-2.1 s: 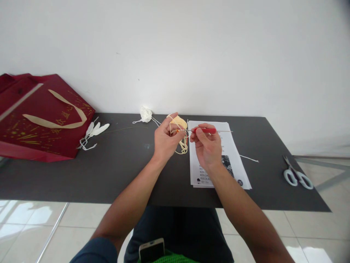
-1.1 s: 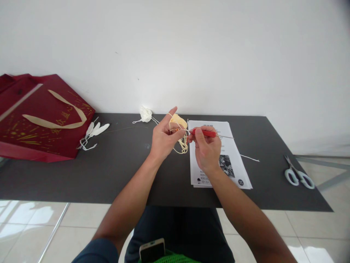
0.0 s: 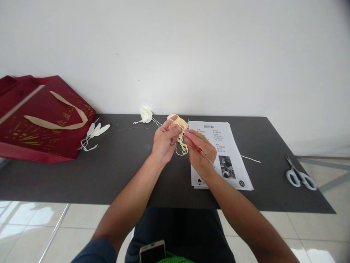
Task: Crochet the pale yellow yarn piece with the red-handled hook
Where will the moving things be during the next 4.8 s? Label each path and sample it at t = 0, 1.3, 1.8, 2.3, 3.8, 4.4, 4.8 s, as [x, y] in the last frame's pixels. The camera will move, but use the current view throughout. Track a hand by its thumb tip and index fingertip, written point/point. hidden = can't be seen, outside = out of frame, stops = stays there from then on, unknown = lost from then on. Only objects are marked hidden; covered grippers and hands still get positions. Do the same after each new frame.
red-handled crochet hook: [196, 146] [210, 131] [209, 131] [204, 130] [200, 133] [205, 136] [205, 137]
pale yellow crochet piece: [181, 132] [180, 137] [179, 139] [182, 136] [185, 133] [189, 136] [189, 136]
left hand: [183, 128]/[178, 117] [182, 137]/[183, 122] [180, 140]/[185, 129] [184, 134]/[182, 131] [190, 133]/[183, 116] [188, 127]/[188, 122] [190, 139]/[190, 124]
right hand: [186, 141]/[184, 134] [201, 131]/[206, 130] [202, 132]/[205, 131] [200, 128]/[202, 130] [190, 131]/[195, 130] [193, 134]/[199, 133] [193, 134]/[198, 133]

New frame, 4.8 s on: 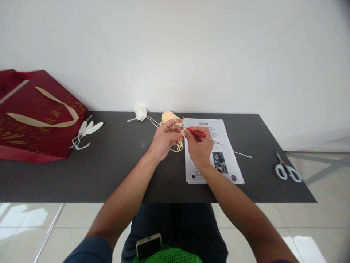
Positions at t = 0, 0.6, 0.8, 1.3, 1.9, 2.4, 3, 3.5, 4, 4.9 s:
red-handled crochet hook: [198, 134] [197, 133] [196, 132] [199, 130] [204, 132] [203, 134] [196, 146] [198, 137] [194, 145] [202, 132]
left hand: [183, 136]/[183, 122] [186, 132]/[179, 116] [183, 131]/[177, 116] [180, 131]/[175, 117] [178, 129]/[173, 116] [177, 129]/[172, 118] [176, 129]/[169, 120] [175, 128]/[169, 120] [178, 127]/[170, 117] [181, 130]/[172, 114]
right hand: [186, 131]/[191, 130] [185, 130]/[191, 130] [186, 130]/[190, 130] [191, 129]/[196, 127] [192, 130]/[199, 129] [190, 133]/[197, 130] [185, 141]/[184, 139] [186, 134]/[189, 132] [183, 140]/[182, 136] [190, 132]/[199, 129]

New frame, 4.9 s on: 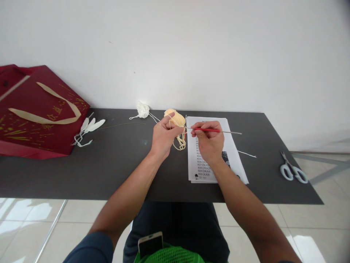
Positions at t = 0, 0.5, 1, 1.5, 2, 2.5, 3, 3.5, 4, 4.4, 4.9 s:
red-handled crochet hook: [207, 130] [209, 129] [210, 128] [202, 128] [203, 129] [203, 136] [201, 135] [204, 127] [209, 128] stops
left hand: [185, 128]/[176, 112] [180, 132]/[180, 112] [184, 132]/[182, 114] [183, 128]/[179, 124] [185, 128]/[177, 109] [185, 125]/[175, 107] [183, 124]/[177, 112] [186, 128]/[180, 112] [184, 130]/[180, 112] [183, 136]/[184, 121] [179, 140]/[186, 128]
right hand: [195, 129]/[204, 127] [196, 129]/[206, 127] [200, 128]/[208, 126] [195, 127]/[197, 125] [195, 125]/[195, 126] [192, 131]/[192, 127] [191, 131]/[191, 126] [196, 128]/[200, 126] [199, 127]/[205, 127] [197, 131]/[203, 129] [198, 132]/[203, 130]

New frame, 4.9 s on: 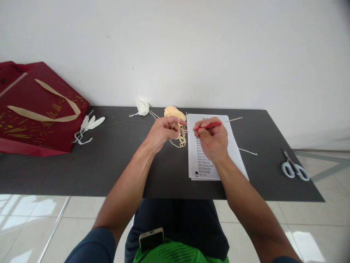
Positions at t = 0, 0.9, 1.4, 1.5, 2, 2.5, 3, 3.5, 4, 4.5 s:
red-handled crochet hook: [209, 126] [200, 126] [200, 127] [200, 127] [208, 127] [209, 128] [209, 130] [205, 138] [200, 143] [199, 137]
pale yellow crochet piece: [179, 134] [183, 128] stops
left hand: [180, 137]/[186, 126] [185, 126]/[182, 106] [184, 127]/[181, 109] [184, 127]/[181, 110] [182, 126]/[179, 110] [182, 126]/[180, 111] [181, 125]/[178, 113] [179, 125]/[177, 116] [183, 123]/[175, 114] [183, 122]/[180, 111]
right hand: [198, 129]/[204, 127] [196, 124]/[197, 125] [195, 124]/[193, 124] [195, 124]/[194, 124] [200, 125]/[203, 126] [200, 126]/[203, 126] [199, 128]/[203, 126] [193, 134]/[196, 132] [189, 137]/[187, 134] [188, 134]/[189, 130]

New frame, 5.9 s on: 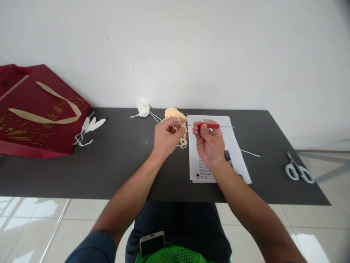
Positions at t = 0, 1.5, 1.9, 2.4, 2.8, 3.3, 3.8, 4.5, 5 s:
red-handled crochet hook: [208, 126] [205, 129] [201, 138] [205, 129] [208, 126] [211, 129] [210, 128] [207, 128] [204, 126]
pale yellow crochet piece: [184, 129] [184, 129] [182, 128] [183, 127] [182, 127] [180, 130] [179, 132] [178, 132] [184, 129]
left hand: [186, 129]/[186, 121] [185, 126]/[178, 109] [185, 122]/[176, 109] [185, 123]/[181, 111] [185, 125]/[180, 112] [183, 128]/[181, 115] [181, 133]/[184, 123] [179, 134]/[180, 128] [187, 127]/[187, 122]
right hand: [201, 124]/[203, 124] [196, 125]/[195, 124] [191, 134]/[191, 129] [195, 129]/[197, 124] [199, 125]/[204, 124] [198, 128]/[204, 127] [199, 128]/[205, 128] [199, 128]/[202, 127] [199, 123]/[199, 124]

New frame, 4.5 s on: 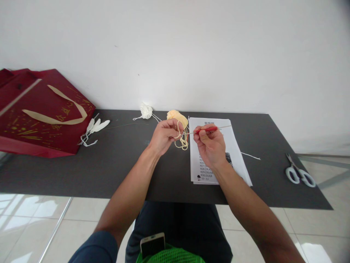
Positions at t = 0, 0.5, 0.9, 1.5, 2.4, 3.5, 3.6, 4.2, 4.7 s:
red-handled crochet hook: [208, 130] [205, 128] [203, 127] [198, 123] [200, 127] [203, 125] [202, 126] [207, 128] [207, 128]
pale yellow crochet piece: [180, 134] [186, 131] [187, 129] [185, 125] [184, 131] [182, 128] stops
left hand: [181, 135]/[182, 130] [189, 129]/[188, 124] [190, 127]/[185, 110] [187, 124]/[182, 110] [183, 129]/[180, 117] [185, 126]/[178, 117] [186, 127]/[178, 116] [181, 127]/[175, 117] [181, 126]/[175, 117]
right hand: [200, 131]/[203, 130] [200, 126]/[200, 126] [199, 124]/[199, 125] [194, 120]/[194, 122] [194, 125]/[197, 126] [199, 124]/[201, 124] [199, 124]/[201, 124] [200, 126]/[203, 127] [200, 127]/[203, 126]

